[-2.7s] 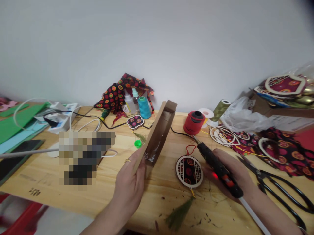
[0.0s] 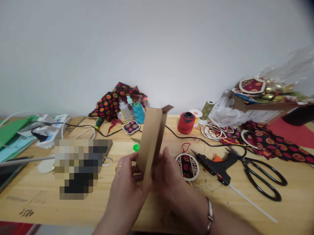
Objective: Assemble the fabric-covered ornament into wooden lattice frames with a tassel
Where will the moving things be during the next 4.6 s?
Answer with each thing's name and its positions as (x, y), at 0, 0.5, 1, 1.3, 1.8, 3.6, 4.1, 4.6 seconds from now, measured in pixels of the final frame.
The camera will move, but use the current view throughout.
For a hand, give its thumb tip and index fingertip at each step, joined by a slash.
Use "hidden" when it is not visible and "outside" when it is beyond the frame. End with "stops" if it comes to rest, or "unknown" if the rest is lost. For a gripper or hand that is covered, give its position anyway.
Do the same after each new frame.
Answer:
long brown cardboard box: (152, 145) (156, 148) (154, 147) (153, 146) (154, 147) (159, 109) (166, 113) (172, 115)
right hand: (164, 144)/(143, 152) (150, 147)/(139, 153) (149, 149)/(143, 152) (149, 149)/(145, 151) (150, 149)/(147, 150) (167, 171)/(174, 190) (165, 170)/(170, 197) (179, 160)/(172, 182)

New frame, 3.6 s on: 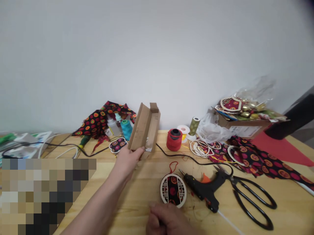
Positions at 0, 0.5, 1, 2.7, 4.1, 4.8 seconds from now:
long brown cardboard box: (145, 129) (153, 131) (160, 133) stops
handful of small white beads: hidden hidden hidden (159, 207) (152, 216) hidden
left hand: (146, 146)/(145, 144) (148, 142)/(146, 144) (148, 135)/(145, 130) (159, 175)/(170, 169) (147, 180)/(164, 170) (168, 221)/outside
right hand: (147, 201)/(155, 226) (146, 199)/outside (161, 186)/(152, 215) unknown

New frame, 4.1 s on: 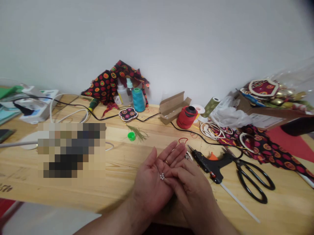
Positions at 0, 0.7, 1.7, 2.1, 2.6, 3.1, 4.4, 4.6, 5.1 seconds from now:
black hot glue gun: (211, 166) (211, 166) (211, 166) (211, 166) (211, 167) (224, 147) (222, 149) (217, 153) (211, 158)
left hand: (158, 148)/(175, 142) (180, 182)/(173, 196) (189, 205)/(176, 207) (185, 169)/(174, 177) (178, 158)/(171, 166) (181, 143)/(178, 149) (185, 145)/(180, 150) (180, 145)/(176, 148) (177, 145)/(174, 147)
right hand: (169, 176)/(163, 179) (182, 180)/(180, 186) (186, 205)/(191, 209) (226, 165)/(209, 152) (222, 166)/(207, 159) (221, 157)/(210, 144) (213, 153)/(210, 150) (209, 155)/(209, 157) (203, 161)/(211, 166)

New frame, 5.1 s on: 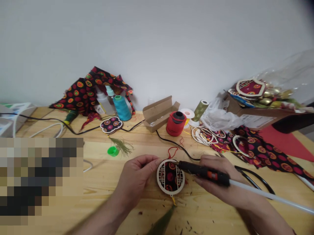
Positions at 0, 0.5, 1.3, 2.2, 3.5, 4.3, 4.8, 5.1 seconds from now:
black hot glue gun: (203, 172) (198, 172) (197, 172) (197, 172) (199, 173) (218, 163) (227, 160) (227, 159)
left hand: (163, 159)/(161, 162) (163, 160)/(162, 163) (164, 159)/(163, 163) (165, 161)/(163, 163) (165, 162)/(163, 164) (166, 166)/(166, 168) (169, 163)/(173, 165) (168, 163)/(172, 161)
right hand: (194, 176)/(204, 182) (191, 176)/(199, 181) (189, 176)/(197, 182) (190, 176)/(197, 181) (192, 178)/(199, 181) (204, 165)/(215, 176) (209, 162)/(219, 172) (209, 162)/(218, 171)

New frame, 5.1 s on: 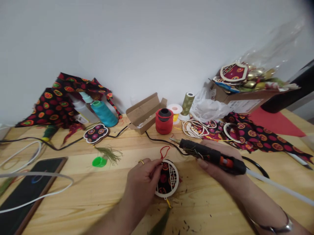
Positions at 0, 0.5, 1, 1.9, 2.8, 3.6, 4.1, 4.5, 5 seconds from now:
black hot glue gun: (211, 156) (212, 156) (210, 156) (209, 157) (193, 164) (186, 164) (191, 168) (197, 166) (193, 172)
left hand: (159, 165)/(164, 162) (153, 170)/(162, 167) (153, 170)/(162, 165) (153, 169)/(163, 163) (145, 154)/(148, 156) unknown
right hand: (198, 159)/(207, 167) (198, 158)/(207, 167) (196, 159)/(206, 167) (195, 160)/(203, 167) (184, 172)/(185, 170) (178, 175)/(179, 172) (183, 178)/(185, 175) (186, 175)/(193, 176) (186, 179)/(193, 181)

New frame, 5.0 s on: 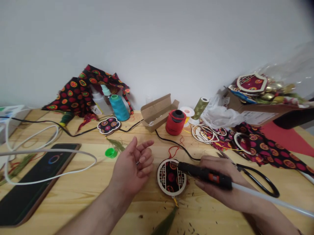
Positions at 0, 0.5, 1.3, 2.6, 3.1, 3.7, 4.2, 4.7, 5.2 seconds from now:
black hot glue gun: (204, 175) (206, 181) (210, 180) (197, 181) (198, 181) (198, 182) (200, 182) (215, 176) (234, 161)
left hand: (139, 139)/(153, 142) (140, 139)/(153, 143) (142, 139)/(154, 144) (143, 140)/(155, 144) (144, 141)/(155, 144) (143, 141)/(155, 144) (144, 141)/(155, 144) (141, 141)/(153, 142) (132, 139)/(153, 147)
right hand: (196, 180)/(203, 183) (199, 188)/(208, 190) (204, 187)/(211, 191) (193, 186)/(201, 189) (193, 185)/(202, 191) (192, 187)/(202, 191) (194, 188)/(201, 191) (206, 184)/(212, 189) (227, 165)/(217, 169)

